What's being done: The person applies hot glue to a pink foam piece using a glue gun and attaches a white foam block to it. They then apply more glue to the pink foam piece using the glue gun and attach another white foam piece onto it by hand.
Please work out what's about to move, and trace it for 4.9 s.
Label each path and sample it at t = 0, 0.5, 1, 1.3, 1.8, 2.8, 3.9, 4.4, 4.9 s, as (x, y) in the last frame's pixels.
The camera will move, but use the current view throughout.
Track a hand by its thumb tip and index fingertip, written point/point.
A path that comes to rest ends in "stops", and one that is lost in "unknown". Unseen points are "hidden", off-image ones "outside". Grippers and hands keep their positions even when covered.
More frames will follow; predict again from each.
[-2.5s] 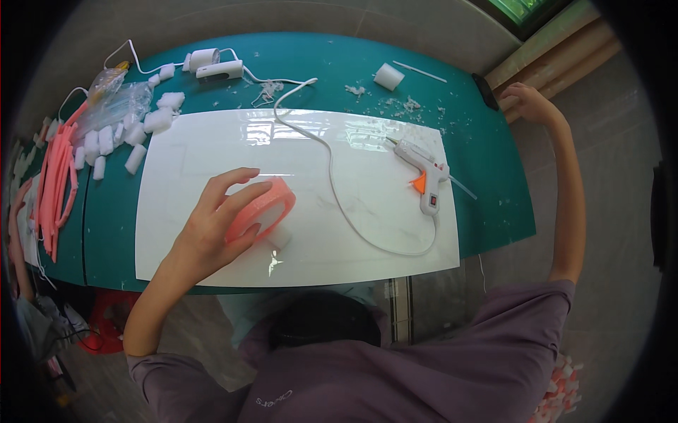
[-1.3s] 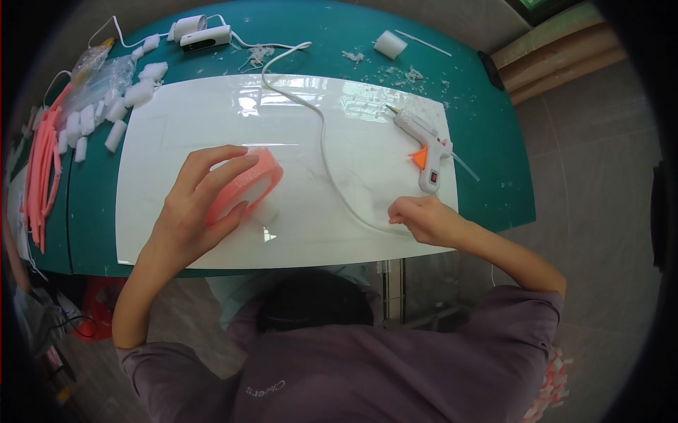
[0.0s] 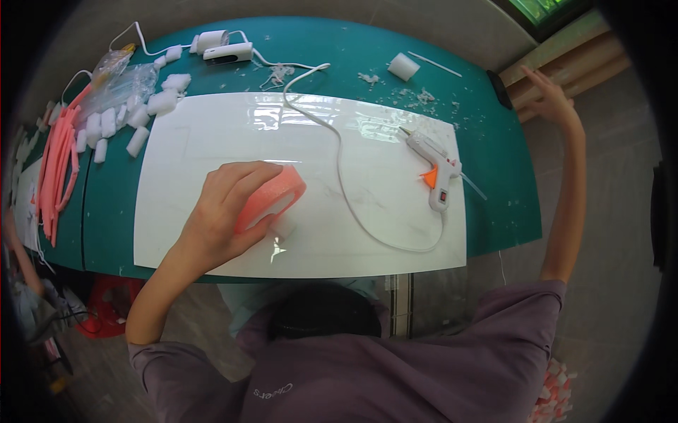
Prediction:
pink foam ring with white center: (270, 200) (271, 204) (268, 206) (272, 209) (272, 218) (275, 209) (270, 213) (272, 212) hidden
white hot glue gun: (434, 163) (434, 163) (434, 163) (434, 163) (435, 160) (369, 150) (350, 152) (355, 154) (353, 160)
left hand: (265, 218)/(276, 171) (274, 222)/(270, 168) (263, 236)/(243, 207) (263, 231)/(246, 213) (258, 238)/(241, 222) stops
right hand: (531, 101)/(524, 67) (300, 214)/(270, 172) (295, 199)/(266, 176) (301, 207)/(271, 172) (429, 179)/(452, 189) (376, 193)/(402, 149) (379, 184)/(391, 145) (366, 192)/(392, 148) (377, 186)/(393, 154)

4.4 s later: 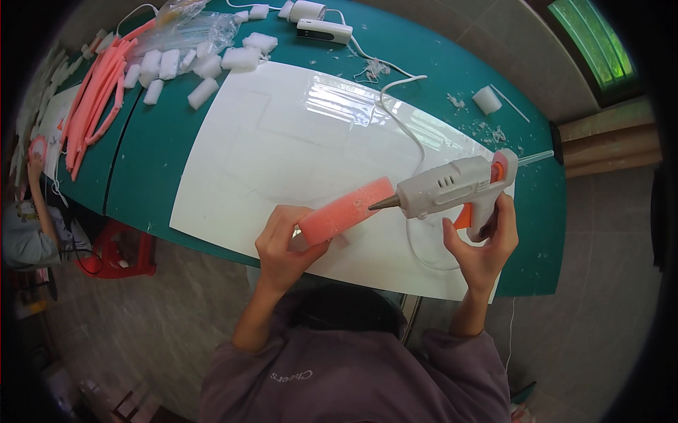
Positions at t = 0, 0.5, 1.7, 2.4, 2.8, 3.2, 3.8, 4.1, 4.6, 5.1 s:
pink foam ring with white center: (346, 211) hidden (357, 215) (365, 213) (357, 210) (358, 213) (351, 216) stops
white hot glue gun: (457, 186) (453, 191) (502, 208) (496, 203) stops
white foam block: (202, 93) (202, 93) (202, 93) (203, 94) (186, 69) (410, 203) (369, 207) stops
right hand: (446, 220)/(485, 190) (456, 217)/(483, 195) (491, 232)/(503, 226) (222, 88)/(203, 90) (209, 69)/(183, 46) (426, 226)/(430, 194) (379, 222)/(382, 197) (379, 224)/(381, 199) (380, 229)/(378, 203) (377, 232)/(377, 205)

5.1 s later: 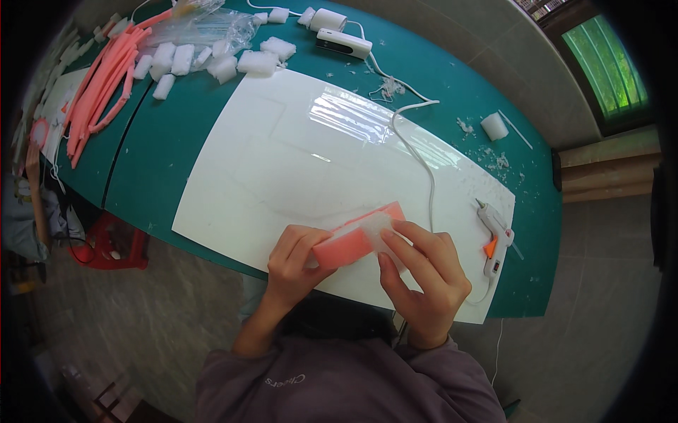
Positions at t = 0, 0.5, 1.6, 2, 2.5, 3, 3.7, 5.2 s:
pink foam ring with white center: (358, 236) (355, 235) (357, 238) (350, 237) (346, 235) stops
white foam block: (380, 235) (375, 234) (375, 234) (372, 231) (373, 231) (368, 232) stops
right hand: (385, 255)/(390, 231) (379, 255)/(383, 229) (383, 268)/(382, 242) (366, 267)/(377, 238) (371, 264)/(374, 237) (358, 256)/(368, 242) (361, 259)/(368, 246) (365, 257)/(369, 245)

